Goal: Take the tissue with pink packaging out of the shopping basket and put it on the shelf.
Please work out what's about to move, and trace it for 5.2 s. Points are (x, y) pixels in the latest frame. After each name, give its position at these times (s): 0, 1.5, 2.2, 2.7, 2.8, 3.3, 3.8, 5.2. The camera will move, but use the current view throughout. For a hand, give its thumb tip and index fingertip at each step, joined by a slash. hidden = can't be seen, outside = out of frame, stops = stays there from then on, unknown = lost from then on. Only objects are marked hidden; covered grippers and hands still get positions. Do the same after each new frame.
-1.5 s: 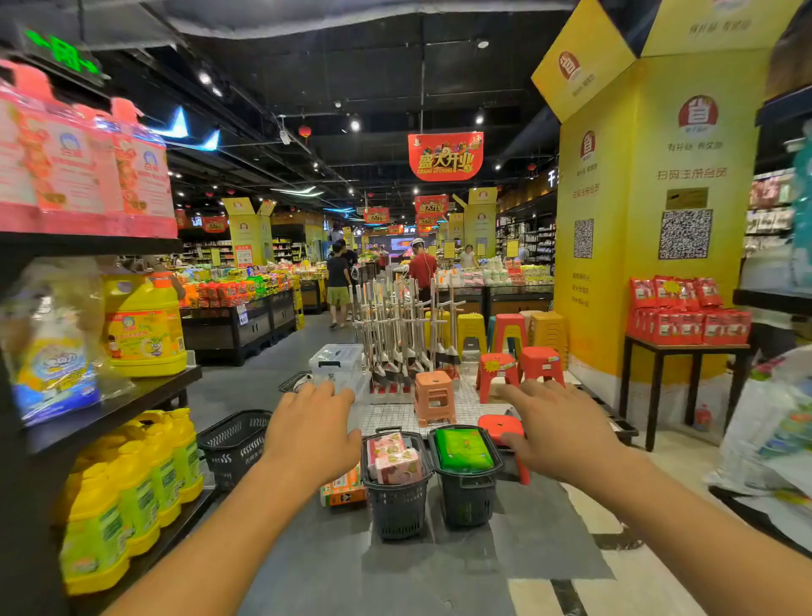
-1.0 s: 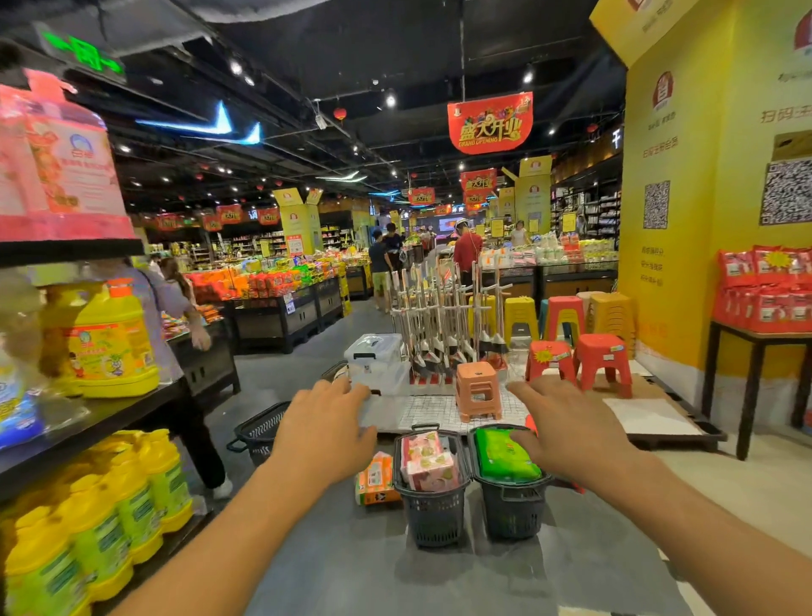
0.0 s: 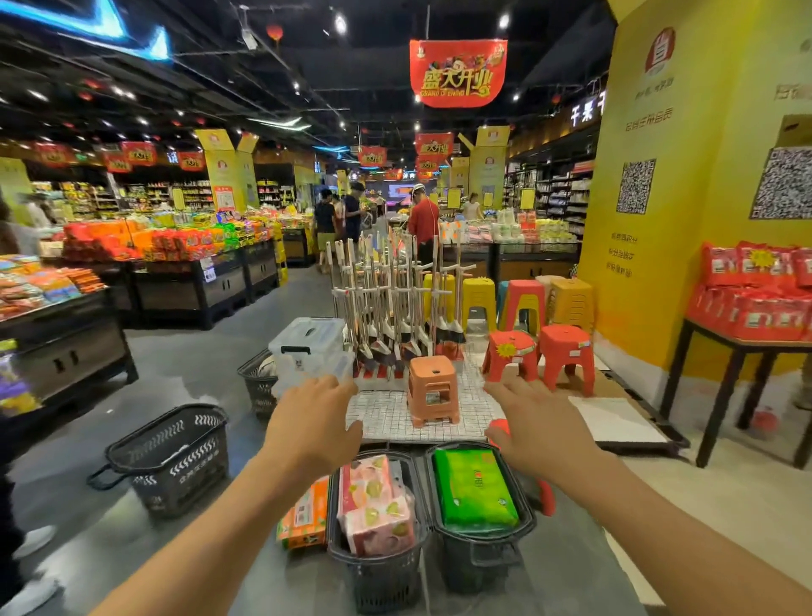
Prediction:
black shopping basket: (378, 533) (378, 533) (374, 531) (375, 532) (374, 532) (366, 486) (327, 405) outside
pink tissue pack with gold hearts: (379, 527) (379, 527) (379, 527) (376, 522) (377, 520) (375, 463) (345, 381) outside
left hand: (363, 410)/(360, 380) (346, 405)/(342, 401) (336, 497)/(332, 484) (337, 499)/(332, 482) (337, 502)/(332, 481) (323, 458)/(315, 442) (283, 377)/(269, 372) unknown
right hand: (482, 425)/(484, 377) (411, 406)/(414, 399) (406, 491)/(411, 474) (412, 497)/(412, 473) (412, 495)/(411, 473) (396, 442)/(396, 424) (352, 361)/(351, 343) outside

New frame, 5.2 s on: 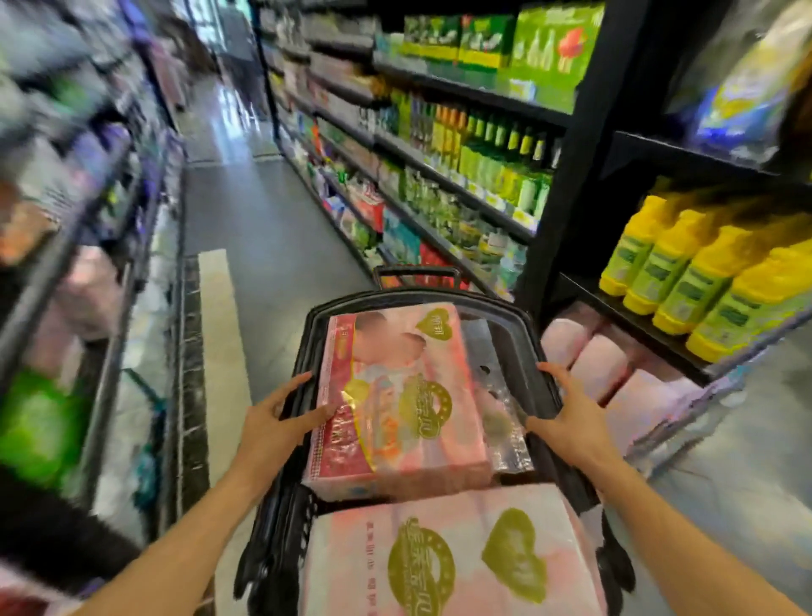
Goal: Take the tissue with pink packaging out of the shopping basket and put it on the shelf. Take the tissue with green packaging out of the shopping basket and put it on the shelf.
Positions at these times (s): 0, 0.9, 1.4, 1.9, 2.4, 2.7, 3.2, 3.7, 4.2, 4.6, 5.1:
black shopping basket: (425, 464) (257, 283) (216, 237) (219, 246) (226, 305) (224, 321) (226, 319) (226, 319) (226, 319) hidden hidden
pink tissue pack with gold hearts: (450, 559) (271, 293) (213, 240) (219, 247) (229, 315) (226, 335) (225, 327) (225, 327) hidden hidden hidden
left hand: (335, 409)/(316, 372) (189, 269)/(168, 258) (166, 231)/(154, 222) (182, 249)/(168, 241) (197, 317)/(184, 302) (195, 335)/(182, 321) (186, 277)/(183, 280) (193, 174)/(193, 170) (268, 169)/(276, 161) (352, 211)/(364, 203) (460, 353)/(481, 350)
right hand: (523, 422)/(536, 371) (298, 250)/(301, 227) (255, 218)/(266, 204) (255, 239)/(260, 226) (263, 299)/(262, 283) (265, 314)/(262, 298) (251, 272)/(251, 267) (261, 183)/(264, 172) (322, 192)/(340, 177) (370, 264)/(402, 262) (446, 481)/(501, 499)

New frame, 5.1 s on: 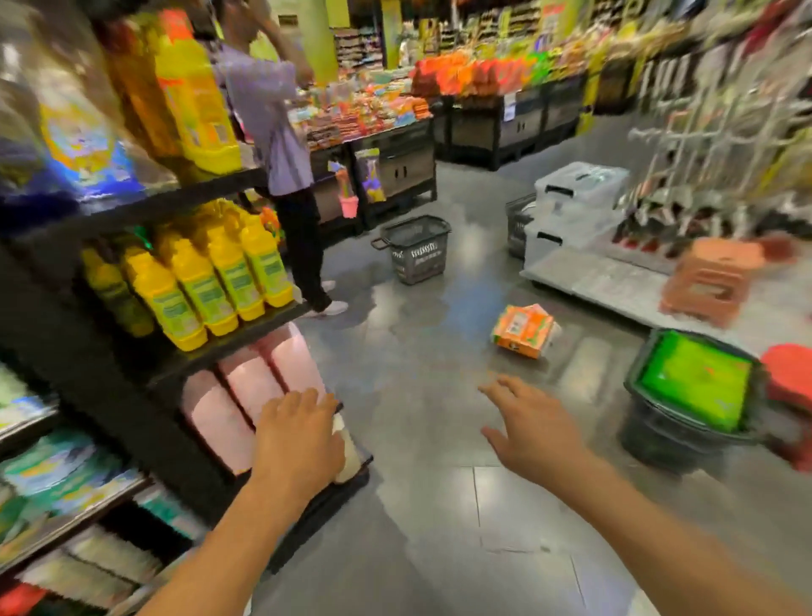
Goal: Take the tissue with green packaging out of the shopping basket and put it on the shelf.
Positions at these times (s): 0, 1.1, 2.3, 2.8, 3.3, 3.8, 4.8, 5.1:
black shopping basket: (691, 400) (691, 400) (694, 389) (691, 388) (707, 342) (729, 225) (557, 287) (500, 388)
large green tissue pack: (695, 377) (695, 377) (695, 377) (696, 374) (713, 323) (731, 207) (554, 271) (496, 373)
left hand: (333, 441)/(329, 419) (664, 283)/(670, 267) (656, 351)/(656, 340) (655, 359)/(655, 348) (662, 301)/(667, 297) (682, 191)/(673, 189) (522, 277)/(504, 281) (471, 418)/(447, 426)
right hand: (481, 423)/(480, 381) (802, 342)/outside (753, 402)/(765, 390) (751, 397)/(763, 385) (773, 338)/(787, 324) (800, 190)/outside (568, 236)/(551, 216) (493, 307)/(466, 286)

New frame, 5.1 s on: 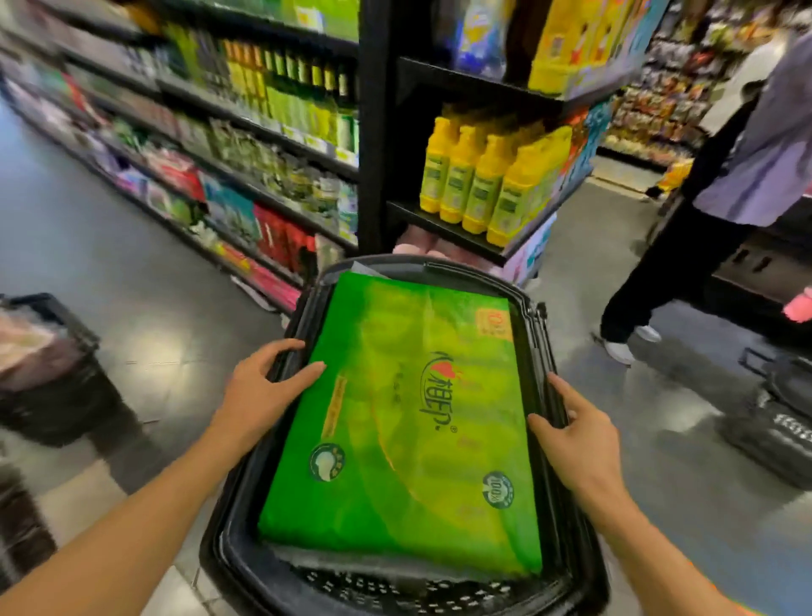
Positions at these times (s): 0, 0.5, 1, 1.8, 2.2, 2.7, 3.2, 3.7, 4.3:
black shopping basket: (412, 445) (223, 320) (161, 233) (111, 199) (129, 246) (161, 300) (171, 313) (174, 320) (174, 320)
large green tissue pack: (412, 422) (219, 309) (158, 228) (102, 190) (116, 233) (149, 287) (161, 299) (159, 296) (165, 297)
left hand: (323, 372)/(314, 350) (114, 279)/(95, 277) (70, 221)/(49, 222) (34, 187)/(19, 186) (63, 237)/(53, 237) (108, 294)/(100, 298) (129, 305)/(116, 316) (132, 297)/(120, 292) (152, 288)/(147, 278)
right hand: (533, 419)/(549, 372) (306, 275)/(306, 244) (223, 200)/(219, 177) (156, 173)/(157, 158) (165, 219)/(168, 208) (192, 273)/(192, 263) (200, 290)/(205, 279) (188, 287)/(202, 279) (157, 303)/(194, 324)

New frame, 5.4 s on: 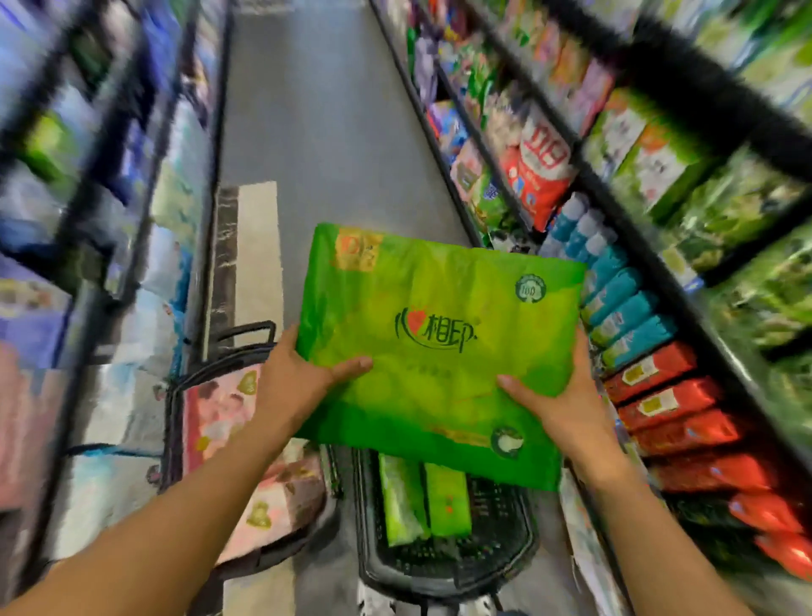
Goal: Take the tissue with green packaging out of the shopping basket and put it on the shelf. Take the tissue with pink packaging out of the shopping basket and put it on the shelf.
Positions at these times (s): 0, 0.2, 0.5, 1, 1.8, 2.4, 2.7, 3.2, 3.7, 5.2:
large green tissue pack: (438, 353) (438, 252) outside hidden hidden hidden hidden hidden hidden hidden
left hand: (372, 362)/(327, 323) (319, 307)/(266, 246) (40, 187)/outside unknown
right hand: (496, 379)/(570, 317) (545, 275)/(630, 168) outside unknown

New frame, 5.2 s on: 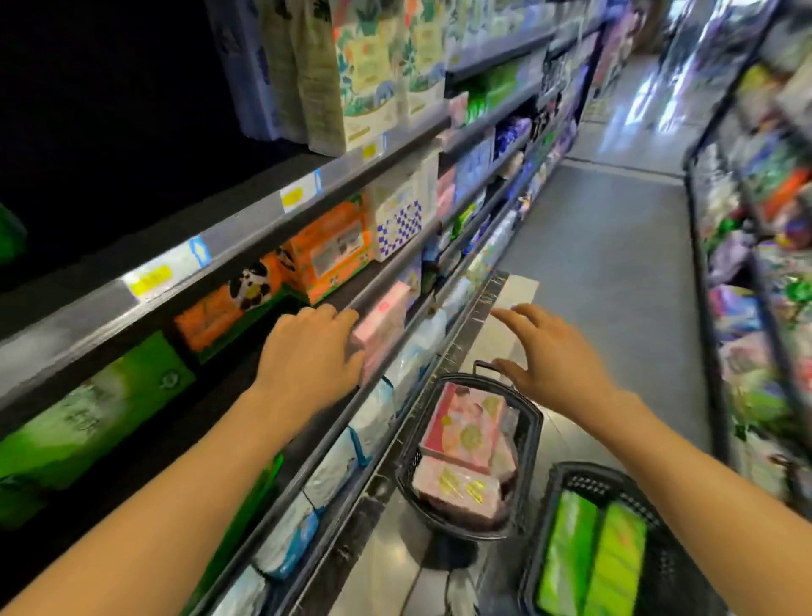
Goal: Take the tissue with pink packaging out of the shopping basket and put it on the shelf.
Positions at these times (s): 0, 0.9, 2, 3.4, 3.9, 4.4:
pink tissue pack with gold hearts: (457, 488) (457, 488) (464, 376) (160, 49) (116, 139) (106, 137)
left hand: (367, 350)/(356, 315) (445, 441)/(441, 419) (423, 383)/(430, 334) (133, 141)/(5, 54) (76, 177)/outside (105, 230)/(38, 165)
right hand: (491, 364)/(493, 311) (493, 472)/(498, 436) (502, 377)/(491, 348) (247, 109)/(247, 39) (190, 155)/(205, 58) (190, 179)/(169, 103)

